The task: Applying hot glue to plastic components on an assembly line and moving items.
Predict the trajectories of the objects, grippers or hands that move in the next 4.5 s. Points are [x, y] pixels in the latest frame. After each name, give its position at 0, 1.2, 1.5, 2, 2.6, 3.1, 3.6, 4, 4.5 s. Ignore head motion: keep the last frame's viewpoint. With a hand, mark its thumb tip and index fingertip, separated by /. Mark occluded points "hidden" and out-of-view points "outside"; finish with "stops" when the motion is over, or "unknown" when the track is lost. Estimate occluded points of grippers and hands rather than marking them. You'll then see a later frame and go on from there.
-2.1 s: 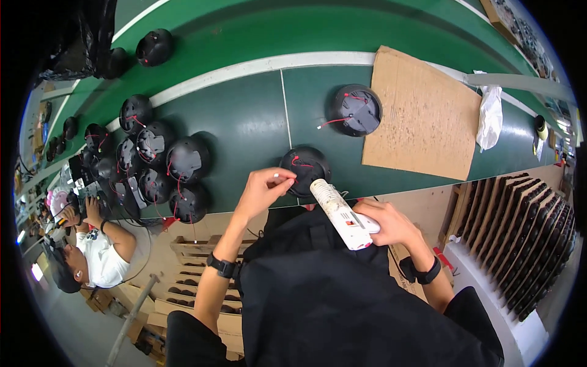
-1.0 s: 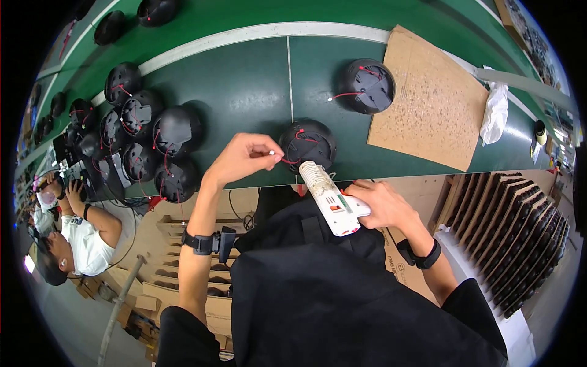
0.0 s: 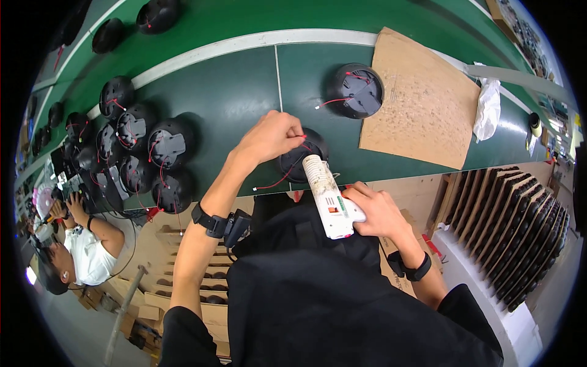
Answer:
white hot glue gun: [328, 197] [331, 193] [332, 196] [327, 194] [375, 170] [406, 98] [415, 100] hidden hidden
black plastic dome with red wires: [303, 154] [303, 154] [303, 154] [301, 153] [274, 131] [272, 111] [280, 108] [228, 204] [192, 315]
black plastic dome with red wires: [355, 91] [355, 91] [355, 91] [355, 91] [355, 91] [355, 91] [350, 92] [353, 71] [210, 282]
left hand: [301, 140]/[296, 137] [297, 141]/[294, 139] [279, 146]/[277, 139] [278, 153]/[276, 134] [253, 139]/[251, 115] [255, 141]/[239, 101] [301, 131]/[257, 89] [272, 186]/[214, 168] [206, 281]/[187, 290]
right hand: [357, 220]/[344, 197] [358, 219]/[348, 194] [358, 223]/[347, 198] [354, 217]/[342, 193] [380, 207]/[374, 190] [403, 123]/[415, 105] [354, 121]/[370, 67] [358, 82]/[367, 36] [232, 276]/[187, 255]

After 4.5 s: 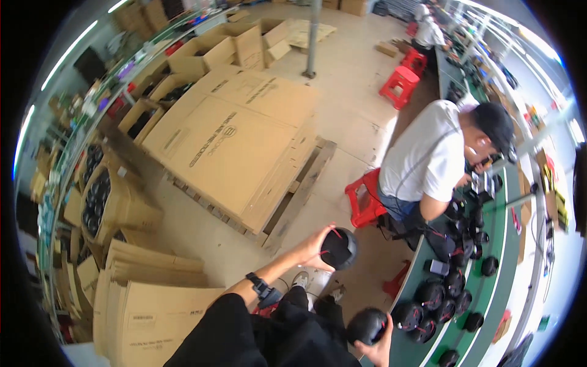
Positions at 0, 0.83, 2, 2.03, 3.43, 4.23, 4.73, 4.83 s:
black plastic dome with red wires: [338, 249] [202, 241] [214, 69] stops
black plastic dome with red wires: [367, 328] [254, 155] [230, 130] [229, 130] [232, 126] [200, 89] [199, 76] [199, 76]
left hand: [333, 271]/[334, 226] [205, 260]/[178, 242] [228, 75]/[215, 67] [228, 74]/[215, 67] [228, 149]/[238, 124] [206, 101]/[199, 93] [207, 98]/[199, 92] [207, 111]/[204, 103]
right hand: [355, 344]/[387, 314] [250, 180]/[253, 148] [232, 150]/[237, 128] [231, 150]/[236, 129] [227, 293]/[232, 293] [233, 152]/[239, 140] stops

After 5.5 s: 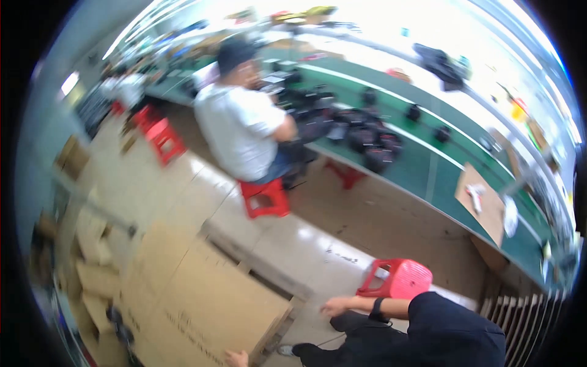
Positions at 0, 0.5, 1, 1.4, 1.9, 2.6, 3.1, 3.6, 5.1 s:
white hot glue gun: [475, 195] [475, 195] [475, 195] [475, 195] [477, 201] [491, 194] [484, 196] [470, 183] [474, 179]
black plastic dome with red wires: [442, 134] [442, 134] [442, 134] [442, 134] [451, 149] [446, 178] [452, 187] [465, 185] [465, 185]
left hand: [243, 348]/[223, 347] [282, 295]/[270, 292] [316, 252]/[308, 256] [438, 182]/[436, 179] [454, 155]/[448, 135] [445, 185]/[439, 168] [457, 186]/[456, 186] [460, 183]/[458, 185] [453, 187]/[442, 186]
right hand: [327, 316]/[322, 314] [410, 301]/[407, 299] [418, 258]/[414, 256] [456, 243]/[460, 238] [467, 222]/[476, 213] [483, 214]/[481, 211] [479, 223]/[475, 218] [465, 207]/[468, 206] [472, 205]/[471, 203]

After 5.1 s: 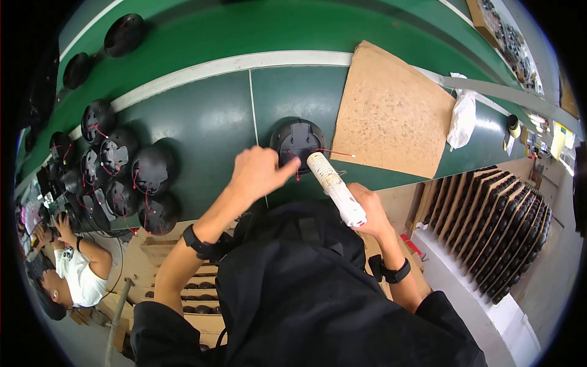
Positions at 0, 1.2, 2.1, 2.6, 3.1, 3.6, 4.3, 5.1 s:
white hot glue gun: [337, 189] [316, 187] [407, 178] [388, 189] [330, 205] [298, 225] [298, 224] [308, 226]
black plastic dome with red wires: hidden hidden outside [259, 39] [272, 182] [276, 184] [276, 184] [280, 172]
left hand: [296, 162]/[272, 167] [263, 158]/[264, 161] [279, 17]/outside [264, 67]/[251, 56] [262, 177]/[259, 165] [254, 176]/[251, 174] [250, 192]/[254, 190] [275, 201]/[252, 159]
right hand: [342, 213]/[344, 196] [327, 204]/[336, 195] [382, 209]/[384, 188] [364, 216]/[366, 198] [336, 234]/[335, 212] [322, 240]/[312, 222] [322, 235]/[315, 219] [331, 240]/[320, 222]

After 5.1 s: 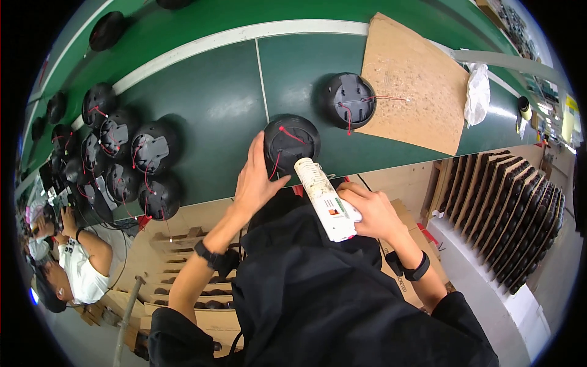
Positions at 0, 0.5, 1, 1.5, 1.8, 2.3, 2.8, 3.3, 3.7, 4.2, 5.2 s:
white hot glue gun: [326, 199] [328, 186] [325, 181] [335, 184] [334, 183] [377, 178] [376, 176] [379, 189] [359, 183] [312, 201] [304, 200]
black plastic dome with red wires: [292, 144] [303, 142] [303, 142] [303, 142] [305, 141] [277, 99] [301, 85] stops
black plastic dome with red wires: [174, 3] [174, 3] [174, 3] [174, 3] [174, 3] [174, 3] [174, 3] [214, 4] [259, 144] [269, 164] [269, 164]
left hand: [287, 177]/[261, 131] [282, 149]/[279, 137] [297, 130]/[296, 125] [278, 157]/[280, 134] [288, 174]/[288, 116] [285, 132]/[247, 85] [258, 43]/[249, 24] [222, 44]/[210, 37] [288, 182]/[278, 159] [250, 162]/[239, 166] [251, 186]/[237, 151]
right hand: [351, 219]/[338, 198] [352, 211]/[345, 187] [347, 207]/[343, 184] [348, 207]/[349, 185] [353, 208]/[349, 188] [379, 206]/[382, 195] [373, 206]/[376, 192] [374, 214]/[379, 199] [363, 206]/[364, 191] [335, 218]/[330, 200] [336, 212]/[322, 193]

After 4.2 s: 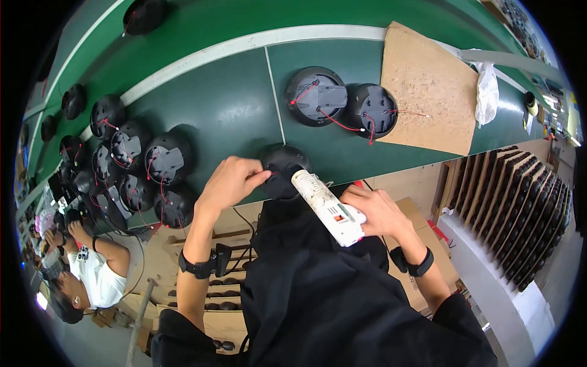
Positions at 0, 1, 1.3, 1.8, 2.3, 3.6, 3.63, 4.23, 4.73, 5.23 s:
white hot glue gun: [328, 207] [320, 206] [325, 203] [330, 191] [327, 190] [327, 192] [326, 194] [313, 194] [318, 193] [327, 187]
black plastic dome with red wires: [286, 172] [286, 172] [288, 168] [286, 146] stops
left hand: [267, 171]/[256, 174] [269, 194]/[253, 158] [284, 198]/[262, 146] [279, 167]/[257, 138] [287, 183]/[265, 163] [265, 169]/[261, 173] [265, 166]/[261, 170] [275, 136]/[269, 145] [259, 165]/[258, 164] [267, 175]/[255, 134]
right hand: [351, 223]/[346, 206] [352, 217]/[338, 199] [356, 217]/[341, 200] [354, 211]/[345, 191] [356, 214]/[348, 193] [355, 212]/[344, 189] [354, 213]/[343, 190] [344, 211]/[332, 191] [347, 210]/[335, 191] [352, 210]/[341, 192]

